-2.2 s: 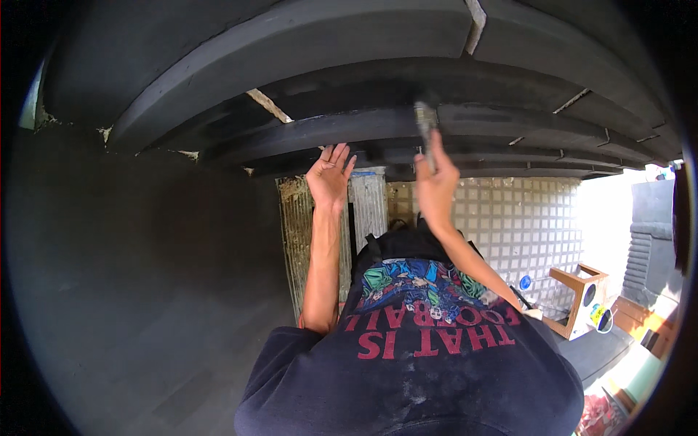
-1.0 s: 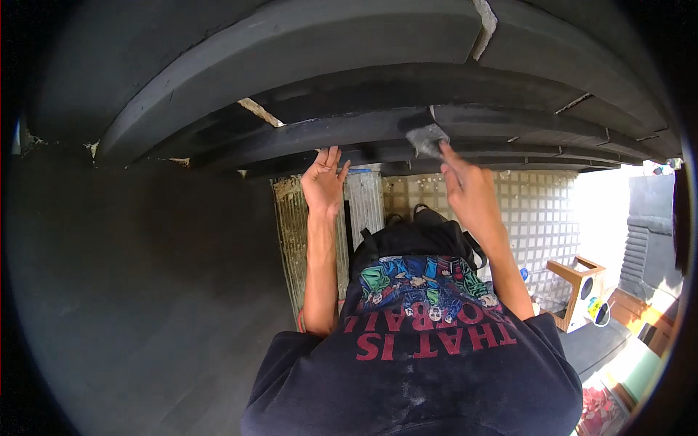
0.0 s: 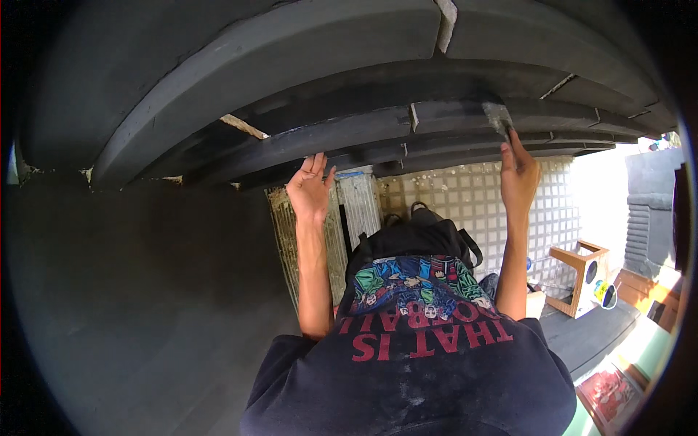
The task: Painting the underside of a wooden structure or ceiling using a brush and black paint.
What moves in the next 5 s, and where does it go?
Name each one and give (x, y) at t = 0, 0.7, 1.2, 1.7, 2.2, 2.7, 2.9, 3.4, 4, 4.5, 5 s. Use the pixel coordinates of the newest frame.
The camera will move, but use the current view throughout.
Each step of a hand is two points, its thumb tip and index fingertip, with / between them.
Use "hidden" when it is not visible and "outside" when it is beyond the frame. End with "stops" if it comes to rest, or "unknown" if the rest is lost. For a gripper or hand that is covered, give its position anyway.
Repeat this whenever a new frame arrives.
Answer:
paint-stained flat paintbrush: (498, 118) (443, 115) (539, 118) (421, 115) (457, 110) (481, 112) (426, 109) (426, 114) (424, 115) (383, 119) (435, 123)
left hand: (308, 172)/(318, 148) (306, 173)/(316, 150) (306, 172)/(312, 148) (309, 172)/(315, 148) (307, 173)/(311, 149) (325, 172)/(305, 151) (326, 174)/(304, 153) (323, 173)/(303, 153) (323, 173)/(303, 154) (318, 172)/(306, 153) (326, 175)/(305, 157)
right hand: (503, 146)/(509, 134) (461, 141)/(459, 123) (529, 145)/(536, 134) (422, 148)/(426, 129) (468, 138)/(466, 123) (471, 146)/(478, 128) (414, 146)/(424, 121) (437, 146)/(436, 127) (423, 152)/(426, 131) (398, 149)/(395, 131) (448, 156)/(452, 132)

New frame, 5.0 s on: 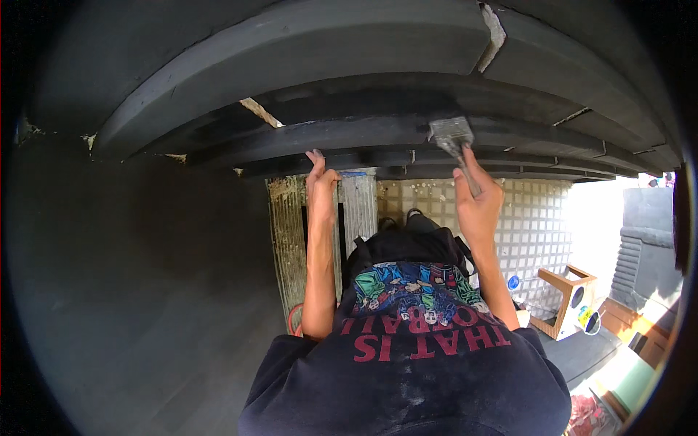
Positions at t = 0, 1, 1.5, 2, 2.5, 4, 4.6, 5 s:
paint-stained flat paintbrush: (453, 135) (412, 138) (326, 131) (532, 150) (547, 148) (554, 147) (530, 133) (502, 131)
left hand: (335, 172)/(315, 151) (339, 173)/(317, 151) (343, 173)/(324, 148) (345, 169)/(317, 149) (347, 162)/(311, 149) (384, 159)/(344, 143) (390, 163)/(346, 144) (390, 163)/(346, 143)
right hand: (461, 170)/(468, 147) (430, 170)/(430, 144) (358, 144)/(354, 127) (531, 173)/(540, 162) (532, 168)/(544, 161) (547, 174)/(551, 161) (513, 160)/(524, 147) (493, 164)/(506, 144)

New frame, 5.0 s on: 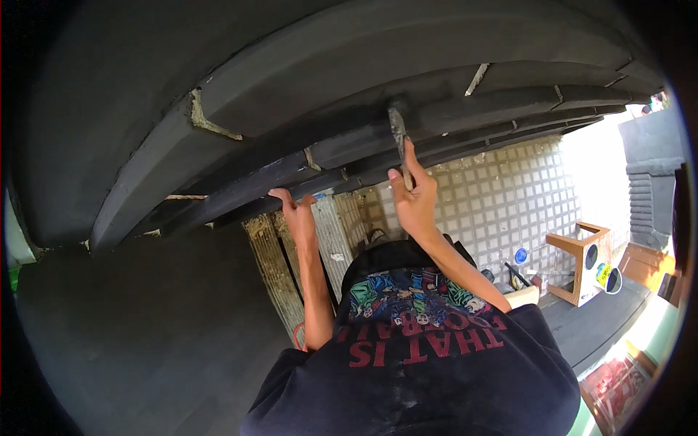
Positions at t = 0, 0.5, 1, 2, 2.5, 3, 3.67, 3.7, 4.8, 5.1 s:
paint-stained flat paintbrush: (398, 130) (411, 127) (435, 125) (359, 170) (501, 105) (362, 140) (460, 134) (457, 134) (443, 116) (433, 120)
right hand: (394, 170)/(409, 141) (420, 161)/(424, 139) (433, 165)/(441, 139) (401, 197)/(381, 172) (498, 152)/(506, 131) (389, 176)/(385, 149) (466, 161)/(458, 152) (463, 159)/(456, 153) (443, 156)/(435, 142) (440, 156)/(433, 137)

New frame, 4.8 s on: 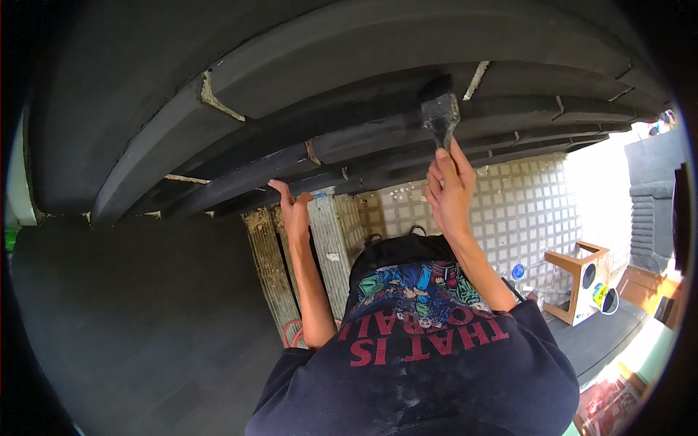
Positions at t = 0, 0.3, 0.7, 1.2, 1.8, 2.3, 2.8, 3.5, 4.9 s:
paint-stained flat paintbrush: (441, 116) (431, 120) (427, 126) (448, 124) (379, 133) (470, 114) (329, 135) (375, 120) (333, 140)
left hand: (306, 193)/(273, 179) (308, 191)/(272, 176) (310, 191)/(274, 177) (306, 191)/(271, 178) (306, 189)/(271, 177) (308, 194)/(274, 178) (314, 195)/(279, 177) (315, 205)/(283, 176) (319, 207)/(290, 173)
right hand: (439, 155)/(432, 141) (436, 155)/(431, 137) (424, 156)/(423, 161) (456, 150)/(456, 153) (392, 166)/(390, 146) (455, 154)/(464, 132) (351, 166)/(354, 142) (360, 160)/(378, 137) (339, 175)/(350, 147)

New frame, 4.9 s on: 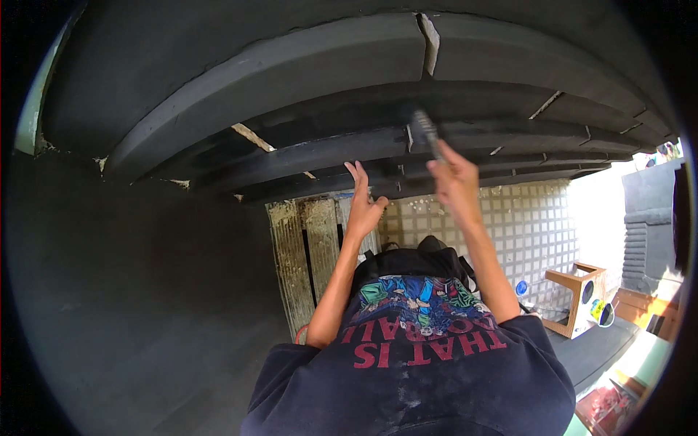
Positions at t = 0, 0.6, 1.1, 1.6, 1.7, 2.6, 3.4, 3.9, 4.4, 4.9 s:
paint-stained flat paintbrush: (425, 131) (411, 134) (305, 157) (420, 137) (407, 134) (293, 163) (405, 143) (544, 141) (536, 140) (525, 132)
left hand: (383, 199)/(356, 160) (374, 198)/(346, 165) (366, 196)/(338, 168) (368, 197)/(340, 166) (369, 195)/(341, 165) (371, 199)/(343, 170) (367, 196)/(338, 167) (367, 193)/(334, 165) (362, 186)/(325, 167) (395, 181)/(355, 158)
right hand: (430, 163)/(436, 141) (394, 168)/(410, 145) (318, 190)/(322, 161) (399, 175)/(414, 150) (385, 174)/(405, 148) (313, 176)/(311, 175) (437, 159)/(438, 163) (552, 165)/(550, 168) (543, 168)/(538, 155) (513, 161)/(521, 146)

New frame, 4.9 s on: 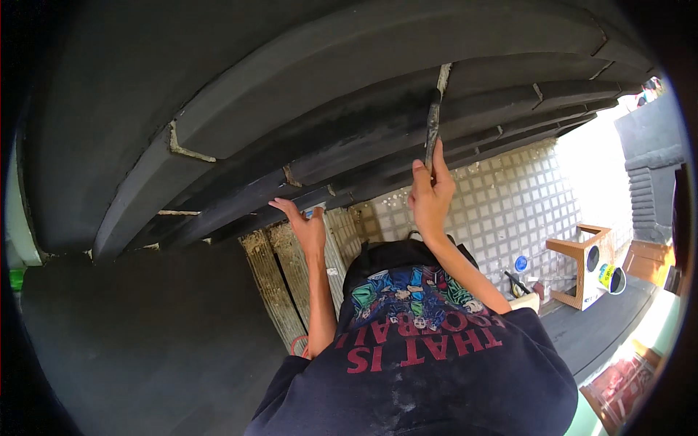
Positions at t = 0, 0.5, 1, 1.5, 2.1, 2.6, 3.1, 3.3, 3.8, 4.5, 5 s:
paint-stained flat paintbrush: (433, 122) (421, 120) (389, 134) (445, 114) (447, 119) (418, 129) (446, 133) (427, 126) (414, 118) (371, 126) (443, 109)
right hand: (419, 164)/(435, 140) (401, 164)/(419, 140) (389, 186)/(397, 153) (459, 140)/(453, 128) (452, 153)/(456, 134) (415, 160)/(422, 139) (449, 159)/(444, 147) (428, 152)/(426, 156) (414, 158)/(420, 132) (385, 171)/(391, 139) (449, 146)/(448, 124)

